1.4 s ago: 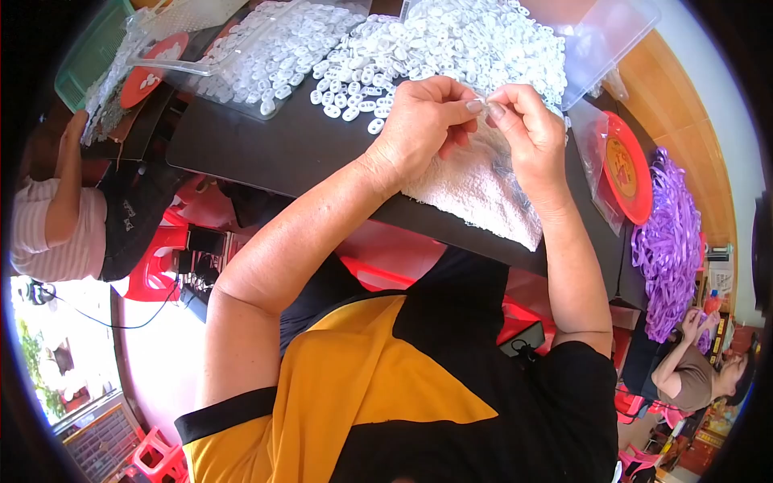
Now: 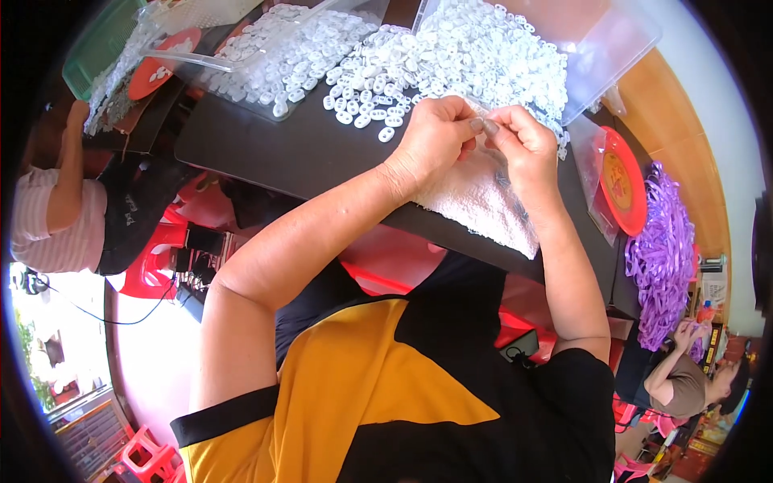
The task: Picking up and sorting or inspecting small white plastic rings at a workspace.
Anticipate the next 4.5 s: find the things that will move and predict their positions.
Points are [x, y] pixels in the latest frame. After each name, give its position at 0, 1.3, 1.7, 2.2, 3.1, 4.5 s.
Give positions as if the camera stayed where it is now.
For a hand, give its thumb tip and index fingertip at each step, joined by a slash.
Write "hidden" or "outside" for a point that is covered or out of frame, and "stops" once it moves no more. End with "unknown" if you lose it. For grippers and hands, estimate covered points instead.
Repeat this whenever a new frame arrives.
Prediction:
small white plastic insert: [483, 122] hidden hidden hidden [511, 108] hidden
white oval plastic ring: hidden hidden hidden [505, 116] [517, 106] [527, 100]
left hand: [480, 127]/[477, 136] [468, 86]/[470, 94] [489, 68]/[499, 78] [491, 73]/[494, 82] [507, 105]/[507, 113] [520, 103]/[515, 113]
right hand: [492, 124]/[491, 123] [506, 125]/[500, 117] [496, 137]/[494, 124] [511, 112]/[508, 108] [518, 105]/[516, 105] [538, 103]/[528, 94]

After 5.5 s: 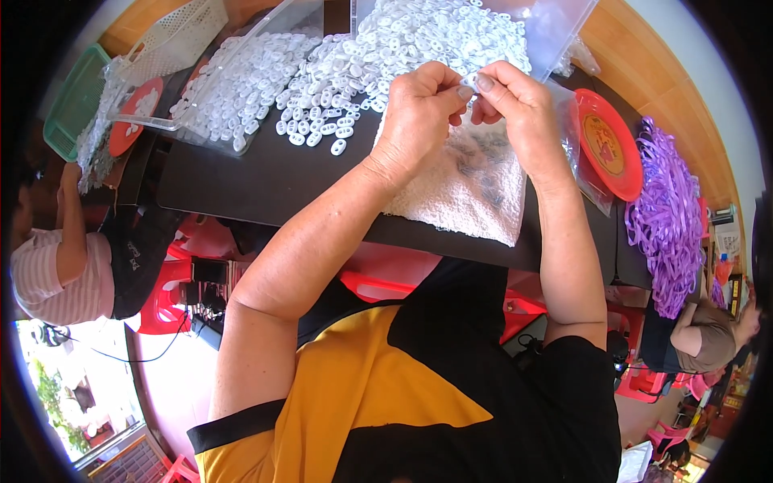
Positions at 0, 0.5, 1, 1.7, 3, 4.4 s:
left hand: [470, 90]/[466, 95] [465, 80]/[462, 88] [421, 59]/[423, 62] [434, 67]/[436, 74] [460, 96]/[458, 96] [479, 103]/[477, 89]
right hand: [479, 80]/[473, 88] [482, 77]/[475, 86] [467, 119]/[467, 114] [465, 117]/[469, 114] [483, 138]/[481, 132] [496, 93]/[493, 97]

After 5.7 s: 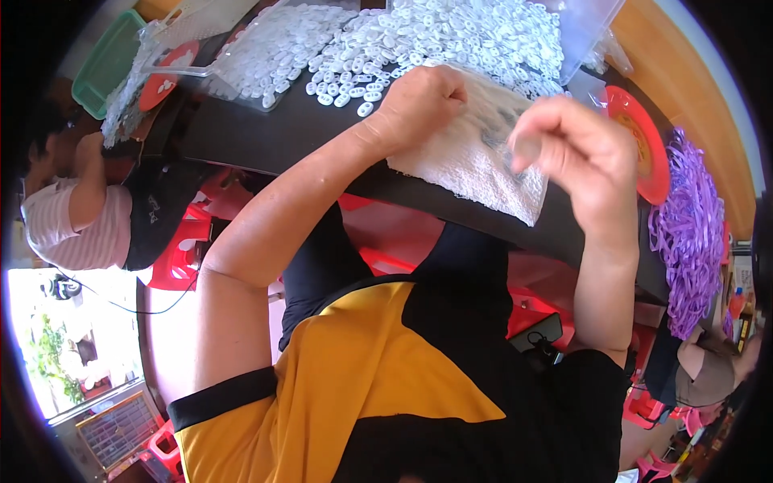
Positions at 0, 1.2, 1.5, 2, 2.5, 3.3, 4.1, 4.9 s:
left hand: [458, 107]/[456, 100] [470, 77]/[475, 88] [421, 62]/[412, 64] [369, 77]/[367, 75] [379, 81]/[378, 73] [472, 72]/[469, 77] [461, 77]/[461, 84] [464, 81]/[466, 89]
right hand: [522, 141]/[521, 140] [483, 86]/[474, 72] [487, 79]/[484, 74] [481, 86]/[474, 81] [482, 90]/[473, 81] [487, 74]/[483, 71] [479, 76]/[474, 77] [480, 76]/[479, 76]

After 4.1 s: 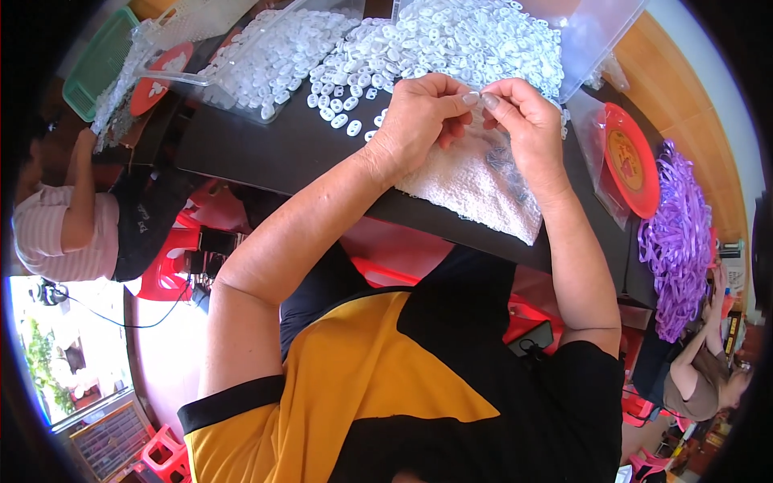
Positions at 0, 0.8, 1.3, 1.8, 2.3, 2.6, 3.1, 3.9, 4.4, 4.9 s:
right hand: [488, 98]/[483, 98] [490, 98]/[488, 98] [494, 95]/[492, 96] [497, 93]/[493, 94] [496, 97]/[496, 94] [498, 95]/[502, 91] [501, 95]/[502, 91] [496, 95]/[496, 94] [496, 95]/[498, 96] [491, 98]/[492, 100]

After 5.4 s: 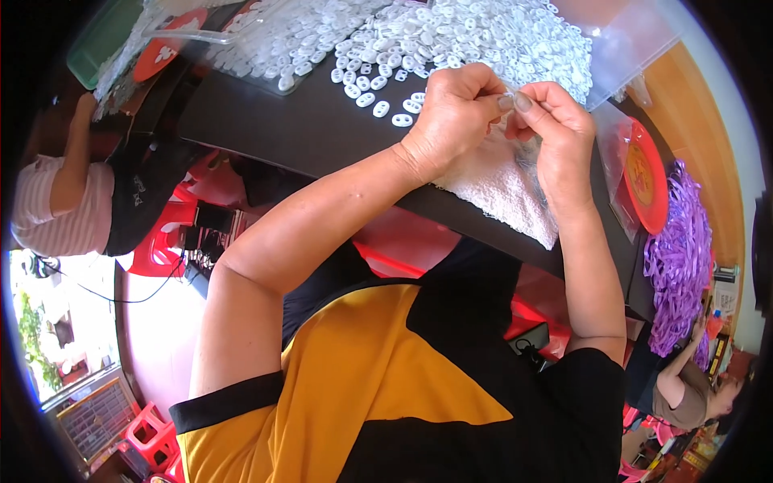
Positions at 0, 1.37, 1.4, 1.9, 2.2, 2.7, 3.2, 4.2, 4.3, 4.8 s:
white oval plastic ring: [380, 109] [383, 109] [381, 101] [548, 112] hidden hidden hidden hidden hidden hidden
white oval plastic ring: hidden hidden hidden hidden hidden hidden hidden [424, 125] [421, 128] [488, 106]
left hand: [508, 102]/[503, 103] [523, 125]/[540, 125] [522, 125]/[539, 126] [510, 99]/[506, 105] [497, 93]/[490, 103] [500, 92]/[496, 104] [462, 49]/[469, 60] [393, 59]/[396, 65] [393, 59]/[395, 66] [488, 83]/[486, 92]
right hand: [519, 98]/[514, 101] [396, 111]/[400, 94] [395, 108]/[399, 91] [551, 112]/[552, 104] [549, 144]/[555, 136] [525, 173]/[521, 164] [534, 121]/[531, 114] [431, 124]/[433, 118] [431, 124]/[430, 118] [509, 109]/[504, 104]

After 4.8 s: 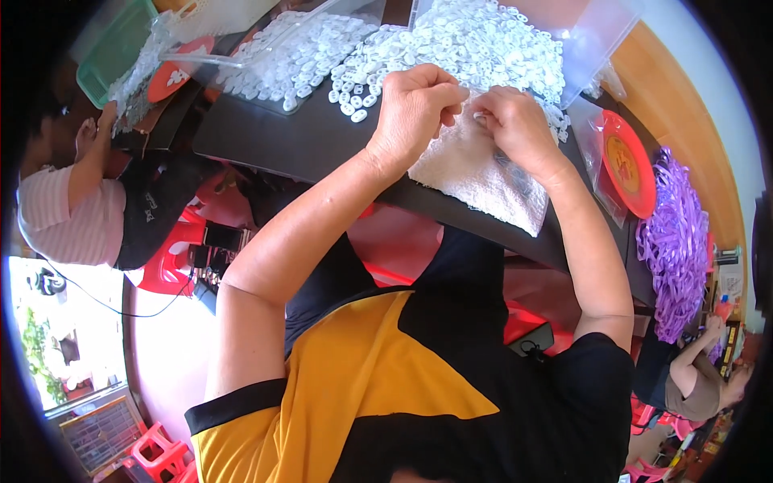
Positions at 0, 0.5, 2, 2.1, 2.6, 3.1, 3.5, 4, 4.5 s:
white oval plastic ring: [465, 113] [517, 94] [507, 96] [501, 98] [499, 94] [505, 98] [491, 95] [554, 132] [566, 183]
left hand: [460, 92]/[460, 100] [486, 94]/[484, 100] [489, 99]/[489, 107] [492, 101]/[491, 108] [491, 97]/[489, 106] [497, 100]/[492, 106] [489, 96]/[486, 102] [489, 97]/[485, 106] [500, 111]/[495, 118]
right hand: [487, 115]/[482, 110] [517, 93]/[511, 88] [514, 95]/[504, 87] [510, 95]/[502, 88] [512, 92]/[502, 90] [511, 91]/[504, 98] [494, 91]/[494, 102] [555, 132]/[558, 136] [566, 184]/[575, 188]

